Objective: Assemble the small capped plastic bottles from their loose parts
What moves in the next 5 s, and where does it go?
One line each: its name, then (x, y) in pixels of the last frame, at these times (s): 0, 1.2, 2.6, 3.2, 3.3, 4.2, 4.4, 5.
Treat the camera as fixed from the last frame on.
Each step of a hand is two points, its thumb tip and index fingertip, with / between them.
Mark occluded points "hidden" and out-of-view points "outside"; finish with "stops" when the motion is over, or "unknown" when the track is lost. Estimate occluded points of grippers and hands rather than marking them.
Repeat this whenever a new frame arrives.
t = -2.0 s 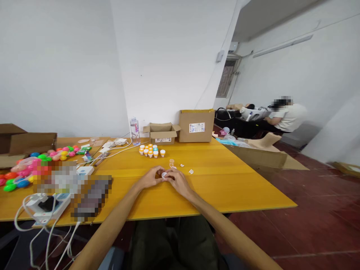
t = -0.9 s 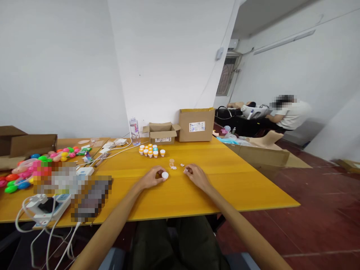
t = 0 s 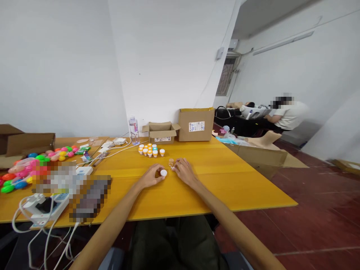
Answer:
small white plastic insert: (173, 168) (160, 166) (160, 166) (159, 165) (159, 165) (161, 166) (160, 166) (158, 163)
small white plastic piece: hidden (180, 169) (162, 166) hidden hidden hidden hidden hidden
left hand: (164, 178)/(165, 171) (161, 166)/(163, 166) (161, 165)/(161, 163) (160, 164)/(160, 165) (160, 163)/(159, 164) (163, 166)/(161, 166) (162, 166)/(160, 167) (158, 164)/(156, 164)
right hand: (173, 168)/(172, 169) (180, 169)/(179, 169) (159, 165)/(159, 166) (159, 167)/(159, 166) (158, 168)/(159, 165) (160, 167)/(161, 166) (160, 166)/(161, 166) (180, 165)/(176, 164)

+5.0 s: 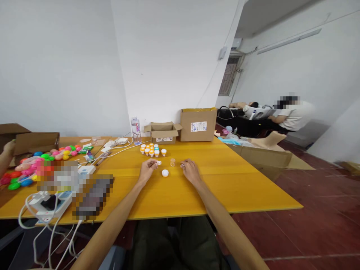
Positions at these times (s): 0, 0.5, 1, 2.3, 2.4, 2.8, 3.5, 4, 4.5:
tiny white plastic clip: (182, 164) (170, 164) (165, 166) hidden hidden hidden hidden hidden hidden
left hand: (160, 164)/(157, 164) (162, 166)/(158, 166) (165, 168)/(160, 167) stops
right hand: (181, 165)/(177, 164) (168, 163)/(168, 167) (163, 166)/(164, 167) stops

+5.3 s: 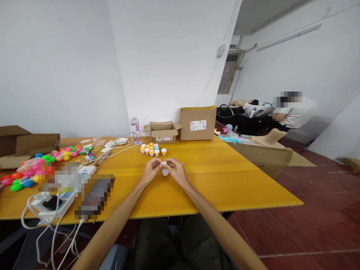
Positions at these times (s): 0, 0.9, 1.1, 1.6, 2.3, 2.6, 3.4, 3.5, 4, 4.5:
small white plastic insert: (164, 164) (165, 164) (168, 163) (169, 166) (168, 167) (168, 168) (167, 167) (167, 167) (168, 166) (171, 170)
left hand: (165, 165)/(162, 165) (166, 166)/(164, 166) (168, 172)/(166, 166) (167, 176)/(167, 171) (166, 175)/(167, 170) (165, 176)/(168, 170) (167, 174)/(166, 167) (167, 173)/(166, 167) (167, 172)/(165, 167) (169, 177)/(164, 170)
right hand: (163, 164)/(162, 164) (164, 165)/(163, 167) (167, 163)/(168, 165) (168, 166)/(168, 168) (167, 169)/(166, 169) (166, 169)/(166, 169) (166, 168)/(165, 168) (166, 168)/(165, 169) (166, 168)/(166, 168) (171, 168)/(169, 167)

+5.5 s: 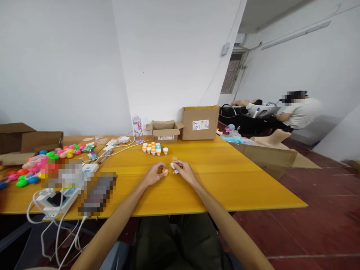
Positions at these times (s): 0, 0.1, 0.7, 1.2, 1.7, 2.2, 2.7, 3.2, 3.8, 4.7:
white round bottle cap: (173, 165) (172, 165) (170, 165) (169, 166) (166, 166) (166, 167) stops
left hand: (166, 175)/(166, 170) (167, 174)/(166, 170) (167, 174)/(168, 169) (168, 169)/(168, 164) (166, 166)/(166, 166) (166, 168)/(166, 167) (166, 172)/(166, 170) (166, 172)/(166, 170) (166, 172)/(166, 170) (169, 174)/(168, 169)
right hand: (171, 164)/(171, 167) (171, 164)/(170, 167) (169, 163)/(170, 169) (167, 164)/(169, 169) (166, 165)/(165, 168) (165, 167)/(165, 169) (164, 171)/(163, 171) (165, 171)/(163, 171) (172, 166)/(171, 165) (169, 166)/(165, 168)

